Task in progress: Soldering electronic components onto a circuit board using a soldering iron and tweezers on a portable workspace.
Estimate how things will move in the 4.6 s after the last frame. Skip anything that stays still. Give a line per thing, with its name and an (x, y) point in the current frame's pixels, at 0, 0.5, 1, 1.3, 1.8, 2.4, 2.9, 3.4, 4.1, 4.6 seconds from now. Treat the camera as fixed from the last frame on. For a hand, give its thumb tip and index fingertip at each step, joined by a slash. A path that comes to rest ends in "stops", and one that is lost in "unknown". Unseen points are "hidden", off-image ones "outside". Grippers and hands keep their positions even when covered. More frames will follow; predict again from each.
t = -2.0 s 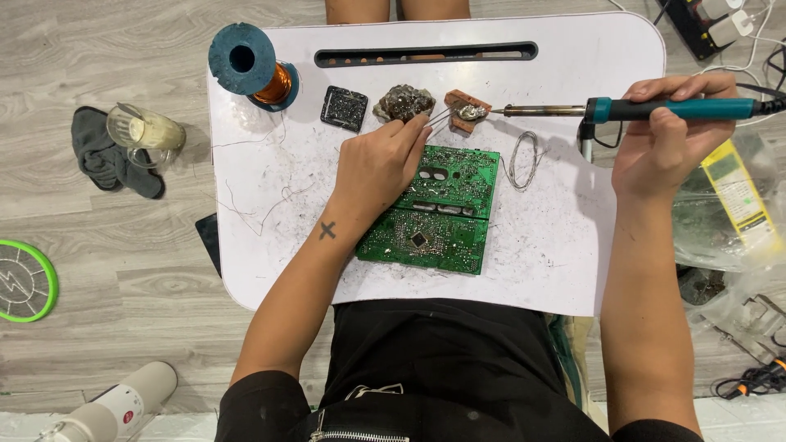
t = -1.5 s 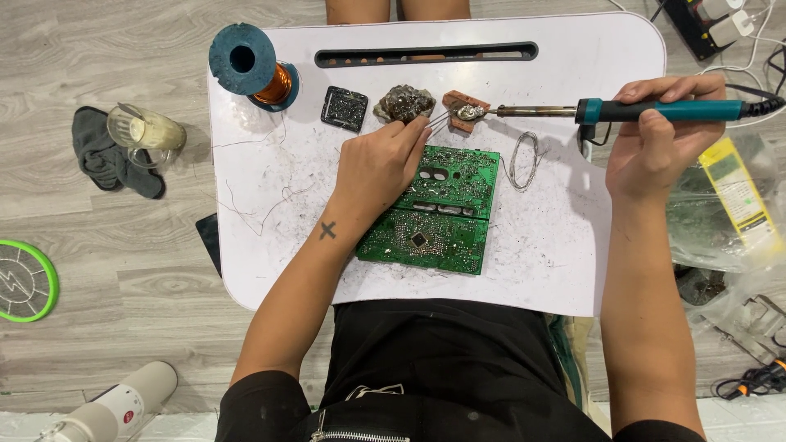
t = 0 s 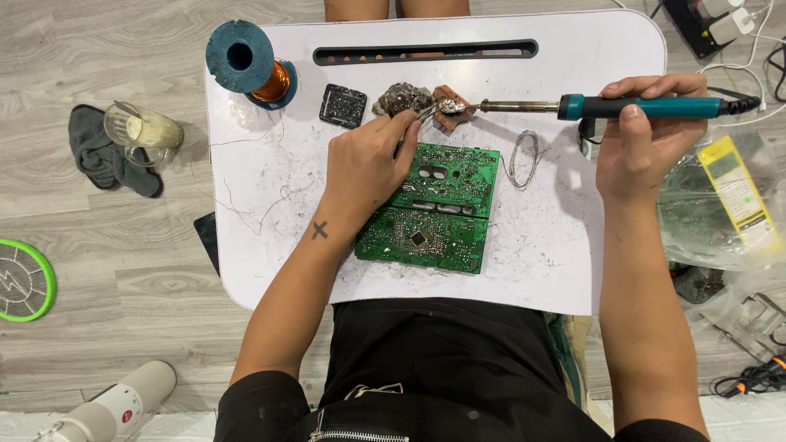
right hand: (629, 108)/(661, 90) (615, 109)/(648, 91) (619, 107)/(648, 91) (617, 109)/(648, 90) (617, 110)/(647, 92) (613, 111)/(645, 92) (618, 111)/(649, 94) stops

